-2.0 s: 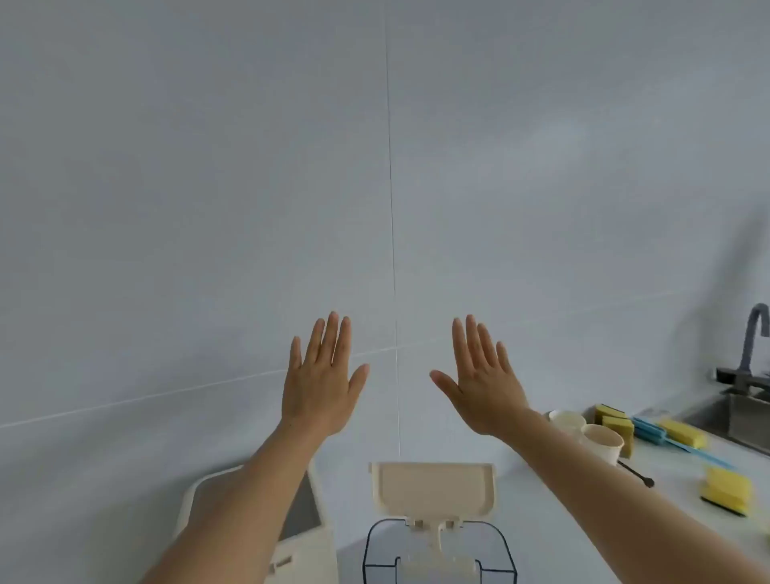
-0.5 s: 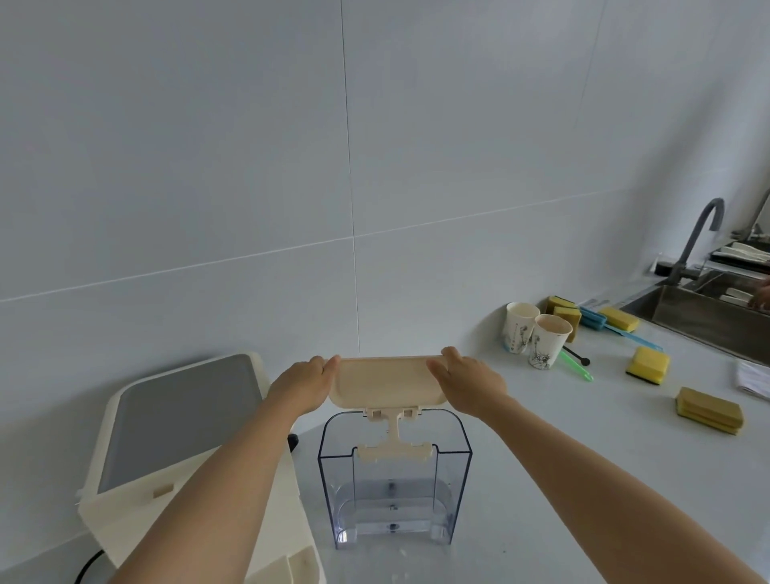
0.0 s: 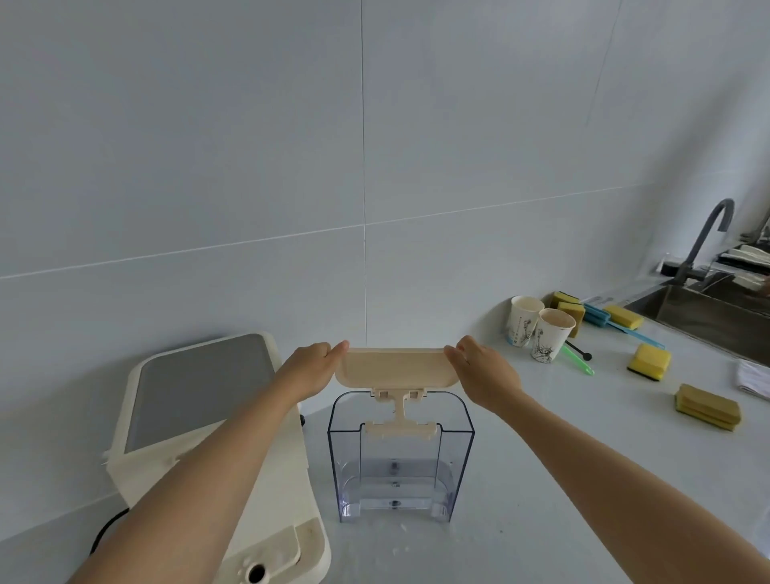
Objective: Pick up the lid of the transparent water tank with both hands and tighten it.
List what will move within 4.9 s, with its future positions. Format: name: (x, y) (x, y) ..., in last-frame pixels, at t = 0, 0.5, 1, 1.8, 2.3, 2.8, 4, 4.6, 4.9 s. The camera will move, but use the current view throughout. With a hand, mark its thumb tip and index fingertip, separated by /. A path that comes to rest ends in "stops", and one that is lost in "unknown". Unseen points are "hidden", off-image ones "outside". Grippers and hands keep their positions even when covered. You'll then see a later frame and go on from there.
cream water tank lid: (397, 367) (398, 405) (403, 415) (398, 413) (403, 416) (405, 436) (394, 431) (404, 437) (413, 448)
transparent water tank: (399, 460) (399, 460) (399, 460) (414, 494) (422, 499) (434, 532) (427, 535) (433, 544) (444, 547)
left hand: (345, 341)/(326, 371) (350, 396)/(320, 416) (350, 427)/(323, 419) (368, 407)/(339, 441) (378, 397)/(353, 417) (366, 395)/(364, 402) (434, 466)/(373, 443) (423, 485)/(376, 449) (411, 511)/(385, 455)
right hand: (460, 353)/(457, 364) (454, 391)/(458, 396) (453, 405)/(463, 390) (420, 389)/(439, 370) (428, 411)/(439, 406) (411, 453)/(439, 453) (349, 389)/(349, 381) (378, 394)/(372, 385) (411, 406)/(408, 395)

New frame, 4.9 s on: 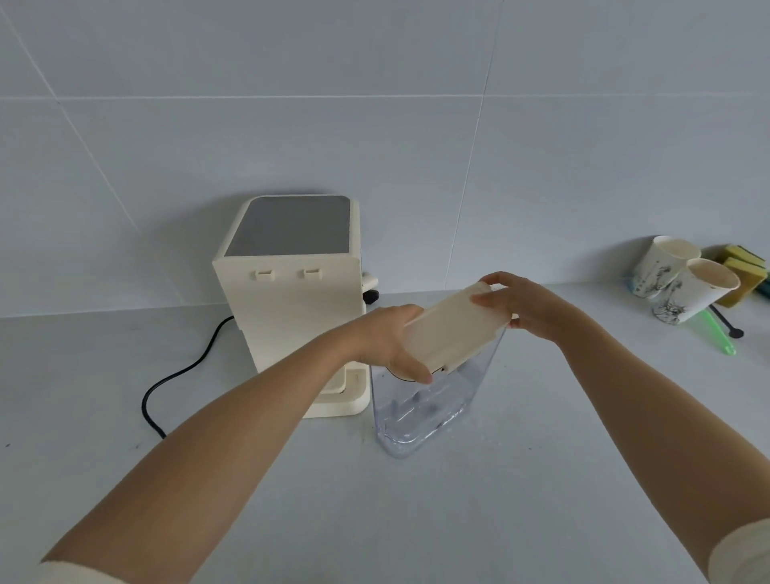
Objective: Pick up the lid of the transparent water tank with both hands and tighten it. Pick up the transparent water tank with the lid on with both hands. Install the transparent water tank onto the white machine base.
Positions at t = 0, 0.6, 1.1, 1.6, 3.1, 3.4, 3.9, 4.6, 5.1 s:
cream water tank lid: (452, 328) (445, 336) (443, 332) (441, 334) (289, 250) (291, 258) (293, 273) (294, 281) (294, 279)
transparent water tank: (431, 391) (434, 392) (432, 393) (430, 393) (288, 321) (289, 325) (288, 336) (290, 342) (291, 344)
left hand: (433, 379)/(427, 330) (394, 358)/(396, 313) (404, 402)/(388, 337) (403, 401)/(380, 353) (253, 343)/(255, 303) (257, 346)/(259, 312) (259, 352)/(236, 329) (264, 357)/(255, 332) (267, 354)/(262, 325)
right hand: (470, 299)/(472, 289) (491, 320)/(504, 316) (475, 394)/(483, 332) (457, 414)/(482, 363) (316, 347)/(347, 289) (322, 349)/(349, 295) (323, 359)/(347, 307) (326, 362)/(349, 312) (323, 360)/(349, 319)

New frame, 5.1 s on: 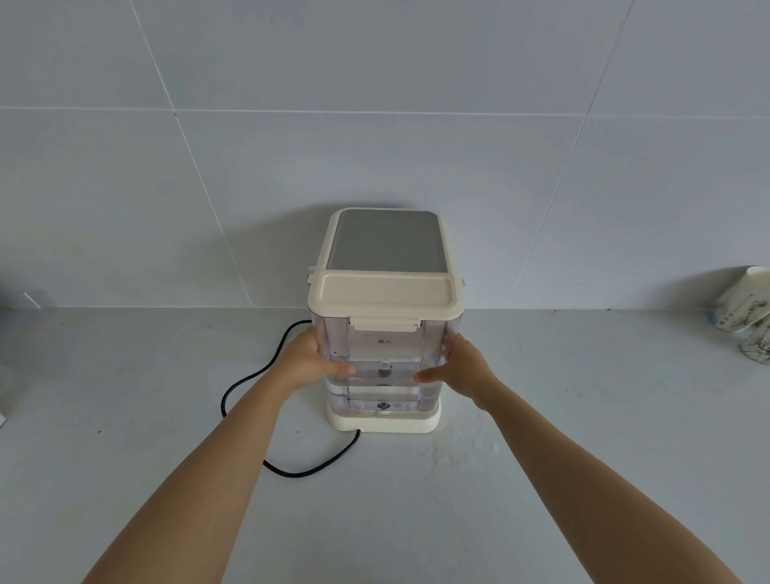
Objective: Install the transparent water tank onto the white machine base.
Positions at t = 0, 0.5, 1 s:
left hand: (359, 368)/(356, 339) (353, 356)/(314, 290) (352, 341)/(331, 288)
right hand: (410, 378)/(430, 337) (426, 351)/(445, 299) (417, 347)/(428, 301)

